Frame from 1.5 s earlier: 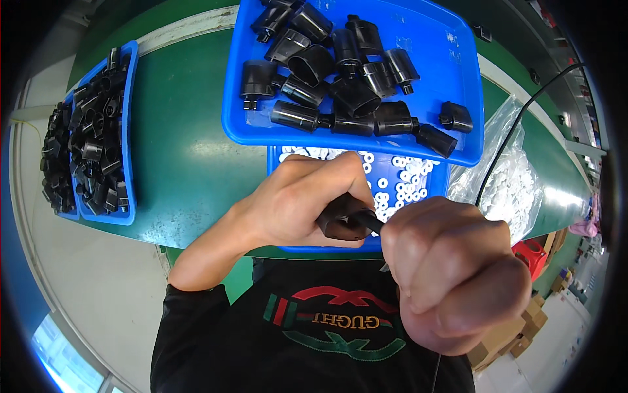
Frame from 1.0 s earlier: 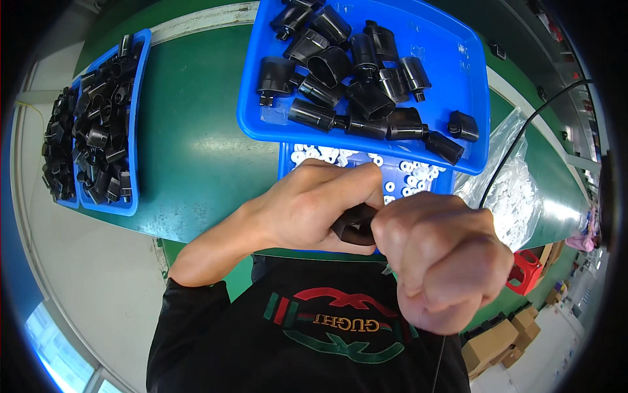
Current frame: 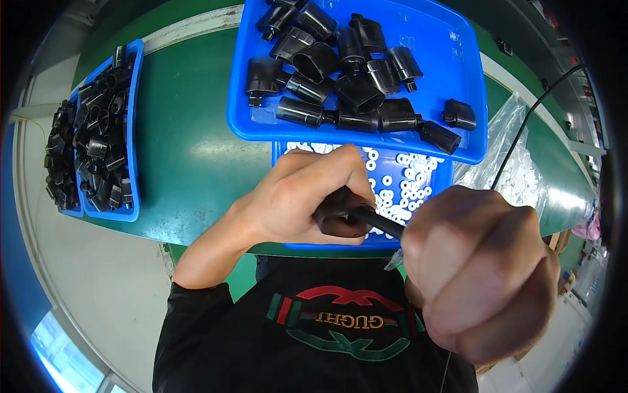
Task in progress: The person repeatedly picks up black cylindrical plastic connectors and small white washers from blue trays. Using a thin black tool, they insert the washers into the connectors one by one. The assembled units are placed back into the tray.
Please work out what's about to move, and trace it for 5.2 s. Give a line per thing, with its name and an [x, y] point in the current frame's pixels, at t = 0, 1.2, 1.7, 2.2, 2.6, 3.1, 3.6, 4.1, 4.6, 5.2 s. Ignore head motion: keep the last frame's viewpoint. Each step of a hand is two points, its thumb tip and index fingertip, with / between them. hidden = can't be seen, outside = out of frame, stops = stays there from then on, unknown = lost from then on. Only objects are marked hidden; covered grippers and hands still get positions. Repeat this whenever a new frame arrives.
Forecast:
thin black rod tool: [385, 225] [486, 282] [487, 325] [485, 356] [478, 362] [456, 262] [439, 221] [443, 221] [457, 221] [451, 235]
black plastic connector: [342, 215] [291, 175] [308, 173] [499, 278] [463, 200] [483, 27] outside [487, 25] stops
black plastic connector: [459, 114] [459, 114] [459, 114] [459, 114] [459, 114] [459, 114] [459, 114] [459, 114] [463, 117] [410, 194]
left hand: [369, 219]/[354, 199] [310, 165]/[300, 152] [328, 178]/[306, 141] [398, 184]/[404, 141] [371, 165]/[388, 124] [420, 33]/[432, 7] outside [450, 111]/[446, 93] [452, 135]/[461, 115] [381, 211]/[407, 174]
right hand: [448, 352]/[463, 342] outside unknown

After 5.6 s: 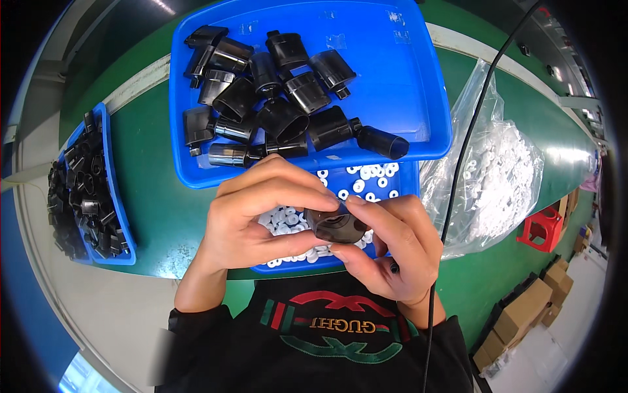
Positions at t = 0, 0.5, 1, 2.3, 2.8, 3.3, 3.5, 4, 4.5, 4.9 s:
thin black rod tool: [394, 267] [386, 227] [317, 251] hidden hidden [433, 213] [434, 213] [425, 202] [415, 201] [408, 202]
black plastic connector: [339, 225] [301, 246] [312, 242] [309, 238] [309, 245] [290, 233] [332, 177] [525, 257] outside outside
left hand: [320, 242]/[331, 200] [327, 245]/[336, 229] [333, 242]/[329, 216] [338, 241]/[335, 211] [342, 250]/[324, 215] [320, 228]/[310, 209] [324, 211]/[320, 159] [410, 256]/[439, 172] outside outside
right hand: [333, 248]/[348, 198] [380, 296]/[380, 284] [353, 322]/[388, 331] [345, 288]/[380, 322] [321, 275]/[357, 297] [377, 244]/[374, 241] [373, 213]/[368, 196] [362, 199]/[365, 176] [353, 205]/[357, 191] [346, 211]/[344, 193]

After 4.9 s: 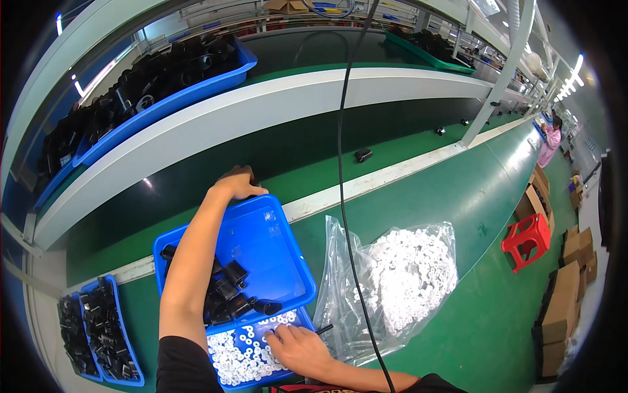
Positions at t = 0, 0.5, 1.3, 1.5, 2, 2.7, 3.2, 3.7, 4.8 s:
thin black rod tool: [324, 329] [327, 324] [327, 325] [323, 325] [286, 368] [271, 357] [223, 356] [217, 355] hidden
black plastic connector: [245, 175] [266, 204] stops
black plastic connector: [267, 308] [272, 304] [209, 306] [208, 314] [236, 349] [230, 348] [232, 358] [230, 359] [227, 363]
left hand: [261, 190]/[249, 178] [281, 301]/[275, 283] [205, 306]/[207, 284] [219, 328]/[210, 295] [254, 360]/[240, 332] [251, 354]/[233, 333] [257, 361]/[240, 349] stops
right hand: [279, 346]/[274, 335] [282, 333]/[281, 324] [284, 337]/[276, 324] [284, 339]/[272, 329] [257, 370]/[248, 353] [255, 362]/[246, 343] [241, 380]/[252, 381] [222, 382]/[234, 384] [234, 387]/[237, 384]

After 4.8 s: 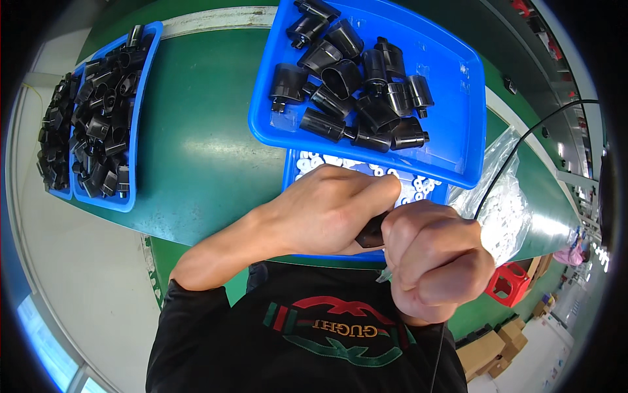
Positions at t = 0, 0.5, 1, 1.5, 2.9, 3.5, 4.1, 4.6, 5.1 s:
thin black rod tool: hidden [449, 252] [455, 228] [435, 221] [446, 223] [423, 262] [422, 260] [416, 246] [406, 224]
black plastic connector: [372, 232] [352, 190] [392, 125] outside [472, 31] stops
black plastic connector: [419, 93] [419, 93] [419, 93] [419, 93] [439, 97] [376, 199] [379, 216] [361, 222] [356, 223]
left hand: [379, 232]/[379, 208] [351, 189]/[352, 171] [378, 155]/[361, 100] [417, 3]/outside [438, 134]/[464, 80] [370, 209]/[385, 176] [375, 228]/[376, 194] [370, 224]/[378, 200] [372, 238]/[366, 202]
right hand: [388, 291]/[410, 291] [439, 341]/[451, 340] [398, 201]/[412, 181] [388, 206]/[393, 191] [393, 210]/[393, 197] [394, 231]/[408, 212] [363, 242]/[398, 197] [436, 271]/[434, 232] [439, 301]/[457, 303]

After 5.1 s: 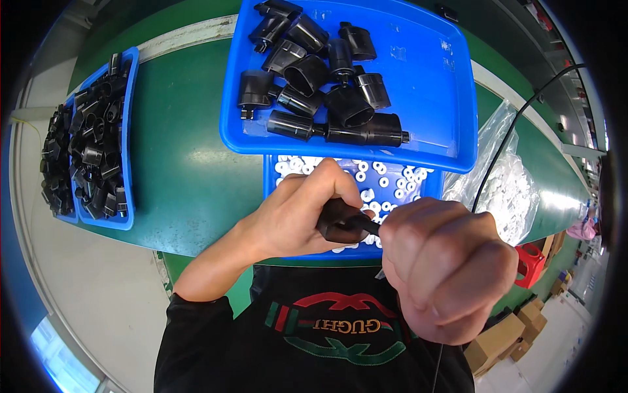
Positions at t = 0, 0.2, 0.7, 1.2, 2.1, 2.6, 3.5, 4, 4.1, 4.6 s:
thin black rod tool: [369, 226] [359, 225] [365, 226] [371, 227] [357, 219] [448, 209] [427, 201] [431, 205] [434, 206] [442, 207]
black plastic connector: [341, 222] [344, 224] [342, 224] [333, 215] [329, 206] [322, 176] outside outside stops
black plastic connector: [357, 41] [357, 41] [357, 41] [357, 41] [357, 41] [357, 41] [357, 41] [359, 53] [358, 52] [392, 129]
left hand: [360, 237]/[347, 201] [362, 242]/[347, 201] [368, 235]/[346, 199] [360, 231]/[340, 192] [341, 203]/[331, 178] [324, 196]/[311, 144] outside [363, 74]/[360, 45] [362, 73]/[358, 45] [391, 107]/[369, 109]
right hand: [406, 312]/[436, 311] [398, 282]/[416, 304] [429, 265]/[398, 280] [408, 316]/[444, 312] [449, 308]/[429, 315] [393, 211]/[389, 199] [359, 207]/[370, 202] [366, 212]/[371, 200] [369, 209]/[373, 194] [375, 215]/[377, 200]

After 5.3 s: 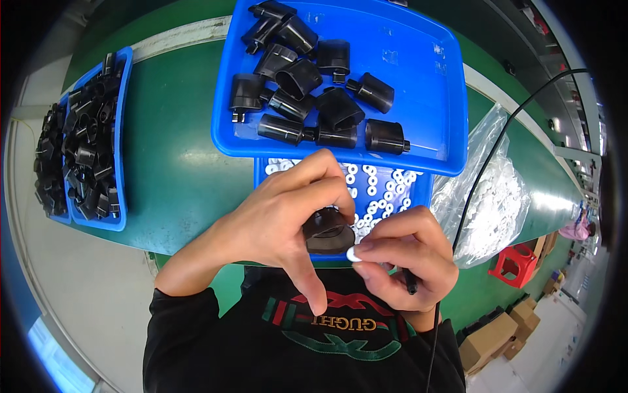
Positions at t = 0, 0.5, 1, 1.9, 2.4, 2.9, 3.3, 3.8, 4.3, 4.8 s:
thin black rod tool: [409, 282] [392, 264] [412, 263] [388, 283] [390, 275] [393, 256] [348, 232] hidden hidden hidden
black plastic connector: [328, 231] [325, 235] [355, 225] [329, 247] [334, 238] [328, 232] [333, 232] [325, 235] [325, 236] [316, 230]
left hand: [313, 326]/[339, 214] [303, 331]/[327, 215] [252, 173]/[292, 178] [325, 265]/[361, 204] [327, 253]/[352, 210] [334, 235]/[328, 222] [341, 241]/[336, 218] [341, 243]/[335, 220] [340, 248]/[340, 221] [332, 240]/[345, 208]
right hand: [354, 262]/[354, 245] [335, 258]/[334, 215] [356, 255]/[374, 219] [334, 257]/[340, 227] [338, 250]/[343, 219] [454, 309]/[456, 311] [374, 294]/[386, 298] [348, 291]/[366, 289] [367, 316]/[376, 300] [332, 262]/[357, 273]

